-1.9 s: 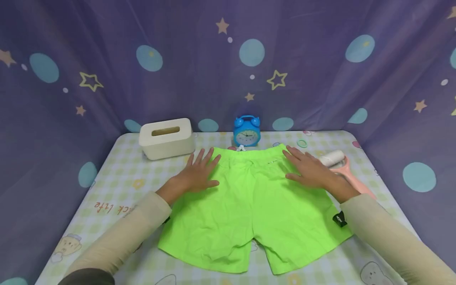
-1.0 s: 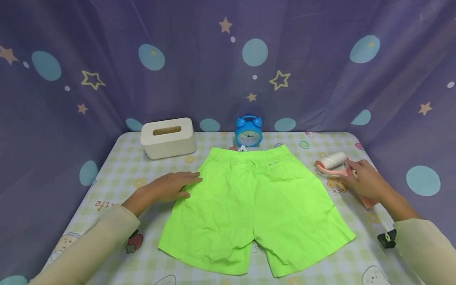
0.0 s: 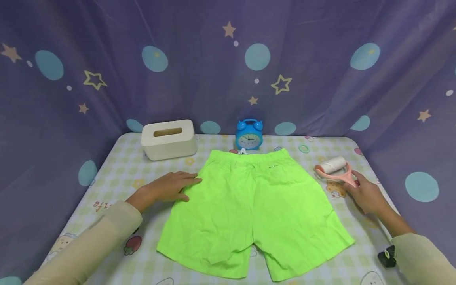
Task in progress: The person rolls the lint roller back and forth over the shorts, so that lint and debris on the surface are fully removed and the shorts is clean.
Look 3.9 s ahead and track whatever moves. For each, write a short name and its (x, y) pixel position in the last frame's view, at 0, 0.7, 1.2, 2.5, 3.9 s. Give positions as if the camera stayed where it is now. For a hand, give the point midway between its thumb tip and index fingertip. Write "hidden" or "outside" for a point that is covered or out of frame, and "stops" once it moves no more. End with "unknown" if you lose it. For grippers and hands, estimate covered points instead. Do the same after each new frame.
white lint roller with pink handle: (339, 172) (335, 164) (300, 152) (220, 162) (236, 163)
right hand: (344, 176) (340, 167) (305, 153) (223, 159) (239, 158)

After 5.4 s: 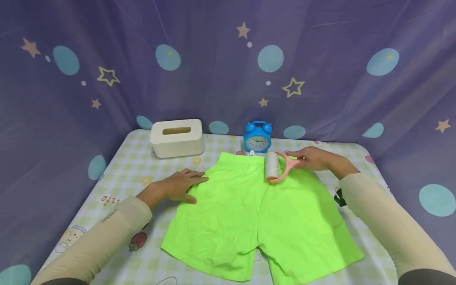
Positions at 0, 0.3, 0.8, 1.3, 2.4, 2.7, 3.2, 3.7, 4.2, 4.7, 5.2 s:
white lint roller with pink handle: (280, 166) (292, 167) (317, 170) (321, 171) (314, 172) (311, 172) (299, 174) (293, 175) (276, 177) (259, 179) (243, 182)
right hand: (284, 160) (296, 162) (319, 166) (324, 166) (317, 165) (312, 164) (302, 164) (294, 167) (278, 169) (261, 172) (246, 175)

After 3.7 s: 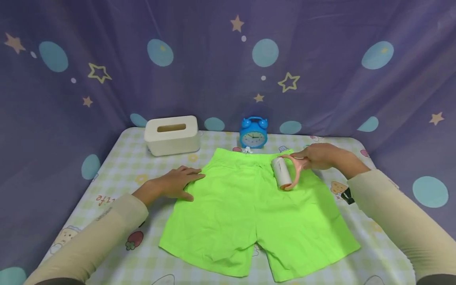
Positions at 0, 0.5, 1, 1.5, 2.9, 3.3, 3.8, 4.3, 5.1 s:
white lint roller with pink handle: (289, 171) (272, 173) (255, 175) (239, 178) (218, 180) (217, 180) (212, 178) (208, 179) (206, 179)
right hand: (290, 163) (275, 166) (257, 169) (242, 172) (220, 172) (220, 172) (215, 172) (212, 173) (210, 176)

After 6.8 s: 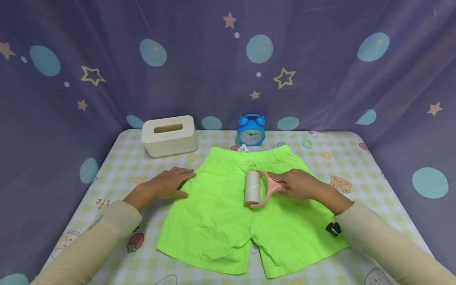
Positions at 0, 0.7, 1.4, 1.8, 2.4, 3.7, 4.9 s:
white lint roller with pink handle: (261, 188) (297, 192) (324, 196) (334, 198) (338, 199) (288, 204) (207, 217)
right hand: (266, 184) (303, 188) (330, 193) (340, 195) (342, 195) (291, 196) (212, 210)

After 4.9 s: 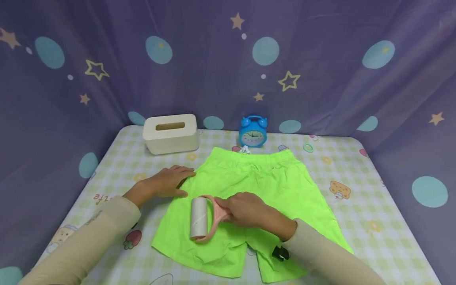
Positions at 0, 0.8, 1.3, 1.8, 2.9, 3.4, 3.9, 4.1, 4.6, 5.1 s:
white lint roller with pink handle: (207, 217) (173, 222) (164, 223) (180, 225) (236, 231) (262, 233) (284, 235) (297, 236) (335, 238) (361, 241)
right hand: (212, 210) (178, 215) (170, 219) (187, 222) (240, 226) (268, 228) (291, 229) (303, 230) (342, 235) (371, 239)

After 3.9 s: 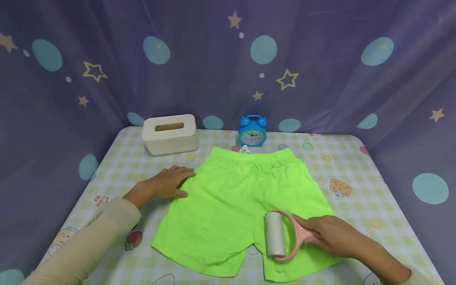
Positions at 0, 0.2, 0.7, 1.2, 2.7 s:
white lint roller with pink handle: (285, 234) (297, 235) (336, 236) (362, 240) (347, 173)
right hand: (292, 228) (304, 229) (343, 233) (372, 237) (354, 177)

